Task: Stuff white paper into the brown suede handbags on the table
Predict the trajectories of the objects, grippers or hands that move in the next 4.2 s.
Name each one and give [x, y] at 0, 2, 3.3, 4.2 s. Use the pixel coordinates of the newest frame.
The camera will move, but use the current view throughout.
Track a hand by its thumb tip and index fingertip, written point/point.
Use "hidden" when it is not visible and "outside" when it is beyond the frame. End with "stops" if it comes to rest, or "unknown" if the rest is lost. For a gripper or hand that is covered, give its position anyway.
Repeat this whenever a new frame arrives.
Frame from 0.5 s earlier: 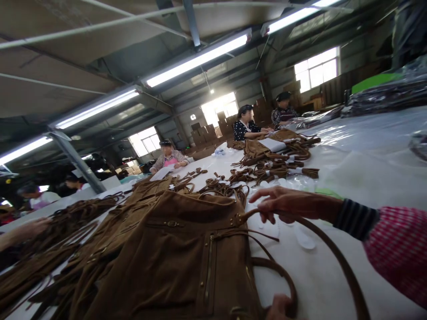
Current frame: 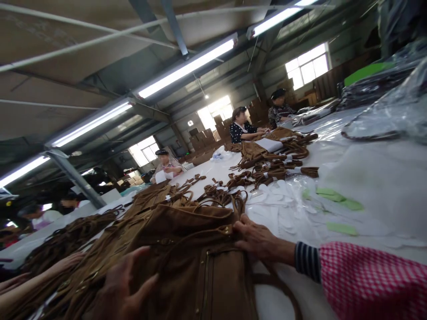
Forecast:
brown suede handbag: [190, 267] [187, 264] [176, 309] [186, 297]
left hand: [219, 256]/[214, 255] [225, 193]/[224, 194] [228, 265]/[237, 253] [218, 250]/[220, 253]
right hand: [239, 244]/[235, 234] [265, 269]/[263, 273] [276, 315]/[278, 313] [247, 252]/[248, 253]

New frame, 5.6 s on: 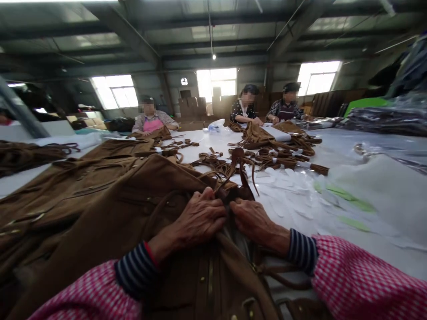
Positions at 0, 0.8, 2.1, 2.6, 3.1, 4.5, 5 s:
brown suede handbag: [170, 249] [164, 253] [196, 202] [197, 204] [197, 205] [184, 202] [186, 202]
green paper slip: [354, 224] [354, 224] [354, 224] [354, 224] [349, 211] hidden hidden
left hand: [225, 218]/[223, 224] [235, 238]/[236, 236] [220, 235]/[232, 233] unknown
right hand: [238, 218]/[233, 215] [238, 236]/[236, 240] [280, 221]/[266, 213] [356, 220]/[355, 227] [359, 214]/[353, 219] unknown

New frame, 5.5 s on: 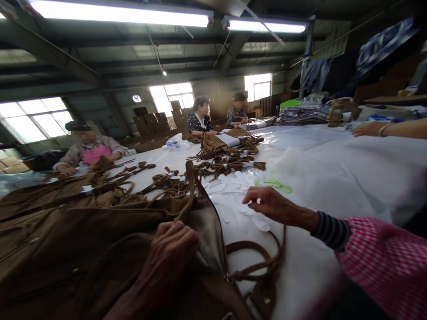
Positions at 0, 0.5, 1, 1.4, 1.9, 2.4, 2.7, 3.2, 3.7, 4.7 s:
brown suede handbag: [140, 267] [146, 269] [146, 279] [145, 275] [147, 288] [143, 295] [140, 282] [143, 279] [145, 289] [132, 305]
left hand: [199, 244]/[194, 254] [199, 239]/[197, 250] [197, 229]/[200, 232] [193, 225]/[192, 230] [194, 225]/[194, 228] [189, 222]/[190, 226] [190, 220]/[191, 224] [188, 221]/[188, 226] stops
right hand: [251, 209]/[244, 211] [257, 214]/[261, 222] [257, 217]/[258, 226] [270, 270]/[272, 294] [257, 231]/[260, 234] [252, 244]/[255, 245] [253, 243]/[255, 243] [253, 244]/[248, 237] [244, 239]/[248, 243] [199, 235]/[201, 239]

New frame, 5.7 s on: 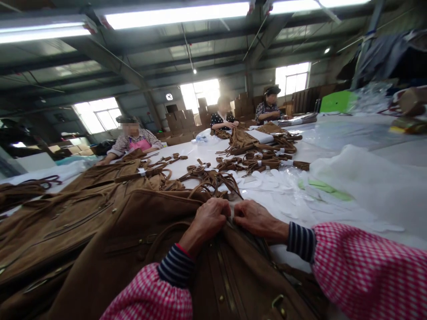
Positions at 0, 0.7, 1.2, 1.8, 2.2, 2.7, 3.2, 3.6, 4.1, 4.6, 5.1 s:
brown suede handbag: [187, 258] [188, 251] [188, 252] [186, 242] [185, 242] [183, 235] [181, 228] [176, 237] [178, 236] [188, 261] [189, 262]
bundled brown strap with white band: hidden hidden hidden hidden hidden hidden [252, 168] [252, 166] [264, 153] [276, 194] [266, 221]
left hand: [221, 219]/[230, 216] [230, 206]/[228, 202] [227, 213]/[228, 204] [230, 214]/[234, 212] [232, 213]/[233, 215] [237, 219]/[237, 221] [233, 209]/[232, 212] [233, 210]/[232, 213] [232, 209]/[232, 212] [233, 212]/[231, 213] [234, 214]/[232, 216]
right hand: [239, 220]/[241, 223] [230, 216]/[229, 217] [227, 215]/[230, 218] [227, 211]/[230, 212] [228, 212]/[231, 209] [234, 208]/[232, 206] [256, 164]/[248, 163] [253, 164]/[250, 168] [258, 146]/[256, 146] [252, 157]/[258, 158] [235, 179]/[238, 184]

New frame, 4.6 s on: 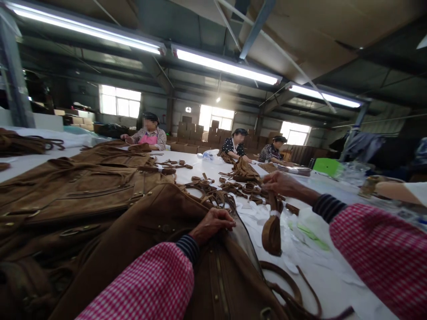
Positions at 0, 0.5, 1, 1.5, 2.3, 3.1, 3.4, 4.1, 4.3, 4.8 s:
bundled brown strap with white band: [274, 222] [260, 245] [260, 243] [258, 241] [257, 241] [256, 241] [256, 240] [255, 240] [255, 240] [253, 243]
left hand: [239, 225]/[235, 227] [239, 228]/[235, 230] [237, 229]/[235, 231] [237, 227]/[235, 230] [235, 228]/[235, 230] [236, 217]/[234, 221] [238, 217]/[235, 222] [236, 218]/[234, 222] stops
right hand: [261, 187]/[266, 189] [241, 200]/[242, 206] [240, 198]/[241, 206] [236, 202]/[239, 210] [233, 209]/[237, 214] [233, 214]/[235, 216] [232, 216]/[234, 217] [236, 216]/[237, 212] [238, 213]/[242, 214] [237, 213]/[236, 218]

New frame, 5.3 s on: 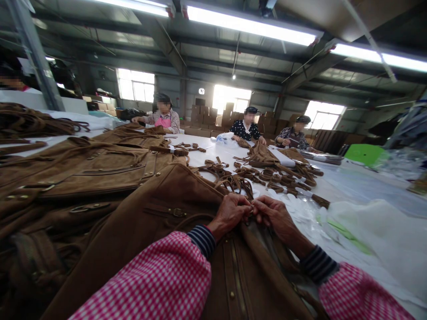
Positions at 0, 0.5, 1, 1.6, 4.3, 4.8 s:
brown suede handbag: [200, 247] [201, 248] [200, 242] [209, 254] hidden hidden
left hand: [251, 209]/[252, 213] [251, 209]/[252, 213] [247, 210]/[250, 215] [255, 244]/[265, 252] unknown
right hand: [254, 202]/[253, 208] [252, 203]/[253, 211] [249, 205]/[249, 213] [271, 231]/[266, 218] unknown

